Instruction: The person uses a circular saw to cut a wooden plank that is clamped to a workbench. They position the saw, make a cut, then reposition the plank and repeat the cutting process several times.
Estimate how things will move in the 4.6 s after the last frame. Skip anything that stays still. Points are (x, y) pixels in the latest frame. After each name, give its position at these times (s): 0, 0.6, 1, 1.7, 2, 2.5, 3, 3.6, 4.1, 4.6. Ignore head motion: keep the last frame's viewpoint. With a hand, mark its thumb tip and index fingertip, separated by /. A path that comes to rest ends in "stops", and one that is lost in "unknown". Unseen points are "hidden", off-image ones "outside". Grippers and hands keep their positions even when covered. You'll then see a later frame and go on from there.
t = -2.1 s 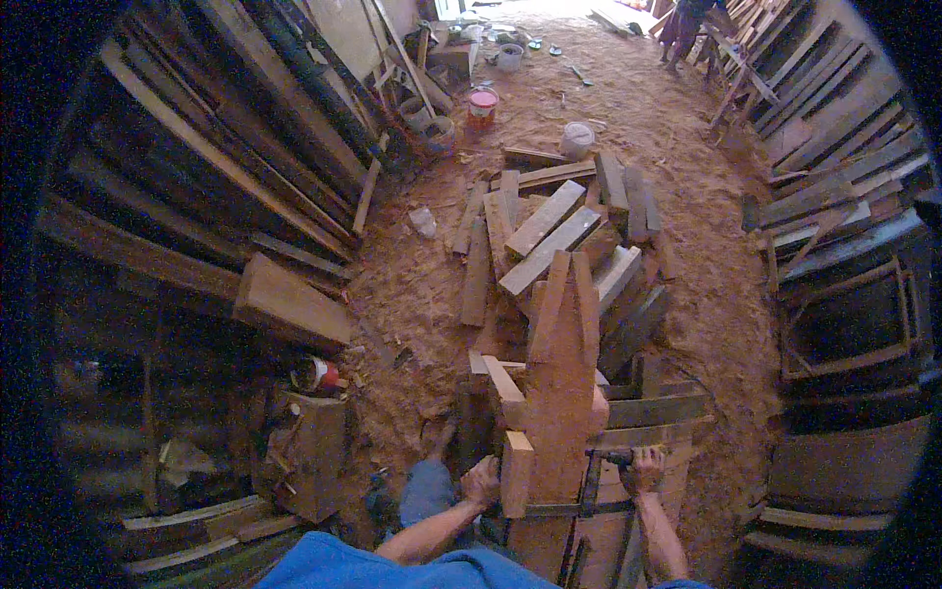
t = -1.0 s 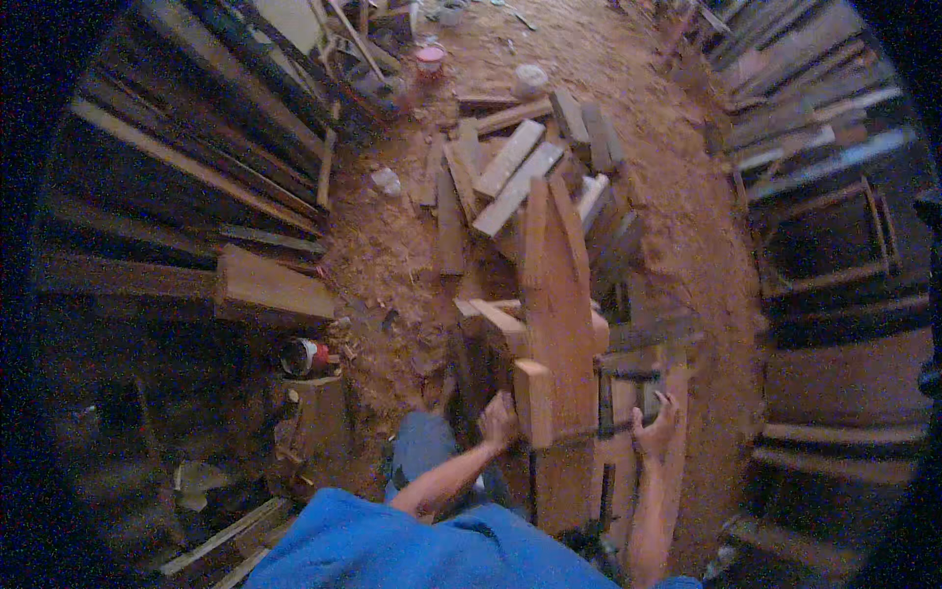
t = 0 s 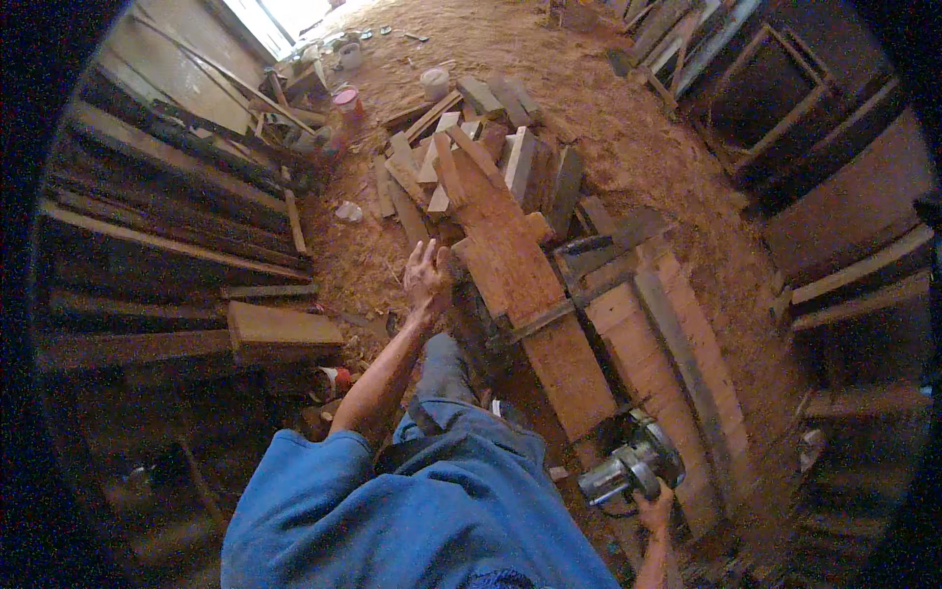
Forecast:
grey metal circular saw: (633, 465) (629, 442) (579, 361) (562, 358) (564, 361) (566, 384) (562, 377) (554, 389) stops
left hand: (450, 254)/(435, 240) (523, 349)/(527, 329) (535, 302)/(518, 313) (516, 300)/(506, 307) (519, 299)/(507, 307) (526, 316)/(516, 323) (527, 312)/(513, 322) (512, 322)/(503, 328) (507, 323)/(499, 328) (504, 324)/(497, 329)
right hand: (633, 491)/(647, 481) (625, 482)/(657, 476) (581, 416)/(623, 396) (560, 412)/(600, 384) (564, 404)/(591, 393) (584, 437)/(600, 428) (585, 430)/(598, 421) (580, 445)/(589, 434) (580, 456)/(599, 439) (580, 456)/(590, 442)

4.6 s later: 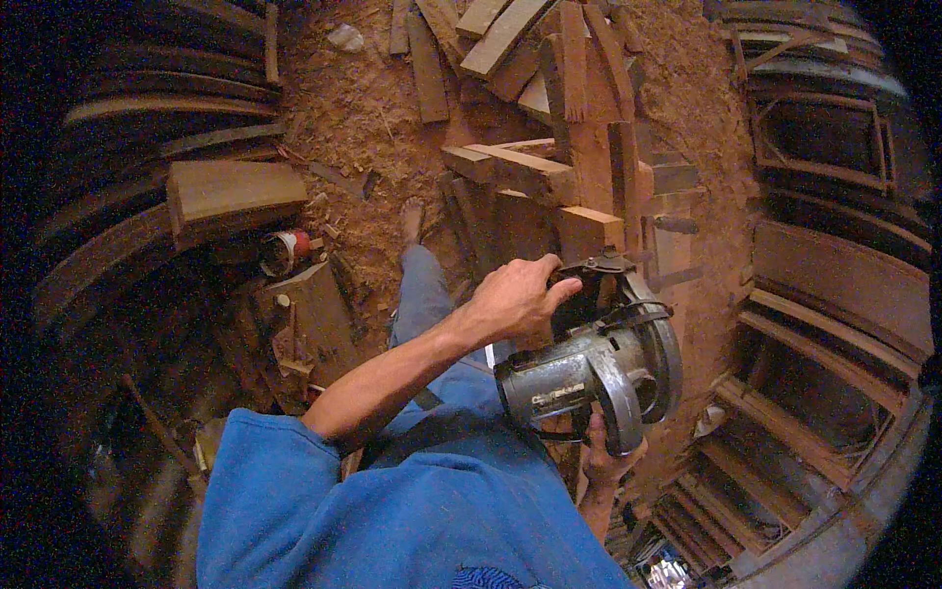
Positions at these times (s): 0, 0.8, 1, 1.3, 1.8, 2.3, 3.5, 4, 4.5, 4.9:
right hand: (595, 417)/(606, 407) (585, 423)/(616, 413) (590, 421)/(622, 412) (597, 421)/(611, 413) (595, 423)/(607, 417) (592, 426)/(608, 420) (590, 433)/(629, 433) (589, 435)/(626, 430) (583, 436)/(619, 429) (590, 433)/(627, 425)

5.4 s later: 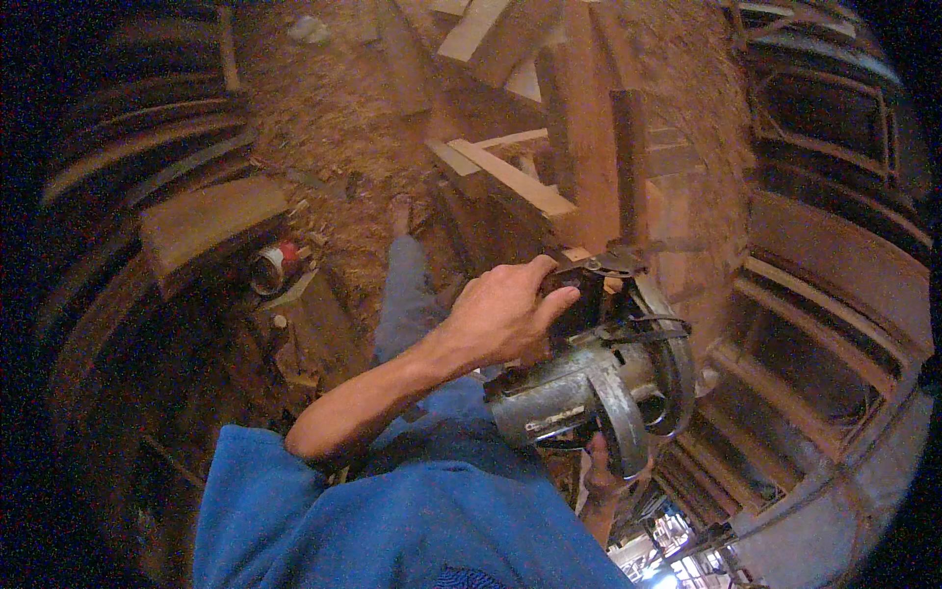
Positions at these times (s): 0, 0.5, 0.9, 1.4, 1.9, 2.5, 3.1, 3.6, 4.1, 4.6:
grey metal circular saw: (595, 377) (596, 382) (597, 379) (595, 378) (594, 378) (585, 337) (580, 317) (583, 293) (470, 354) (461, 531)
left hand: (572, 293)/(549, 278) (573, 300)/(551, 282) (573, 297)/(549, 283) (572, 292)/(546, 278) (569, 292)/(541, 279) (549, 228)/(520, 216) (533, 187)/(503, 179) (527, 148)/(505, 147) (271, 186)/(287, 133) (294, 481)/(301, 447)
right hand: (586, 436)/(620, 423) (587, 442)/(613, 426) (586, 444)/(612, 427) (586, 442)/(614, 426) (588, 445)/(619, 428) (576, 418)/(599, 409) (571, 423)/(607, 401) (578, 410)/(634, 395) (477, 506)/(510, 466) outside/(517, 580)

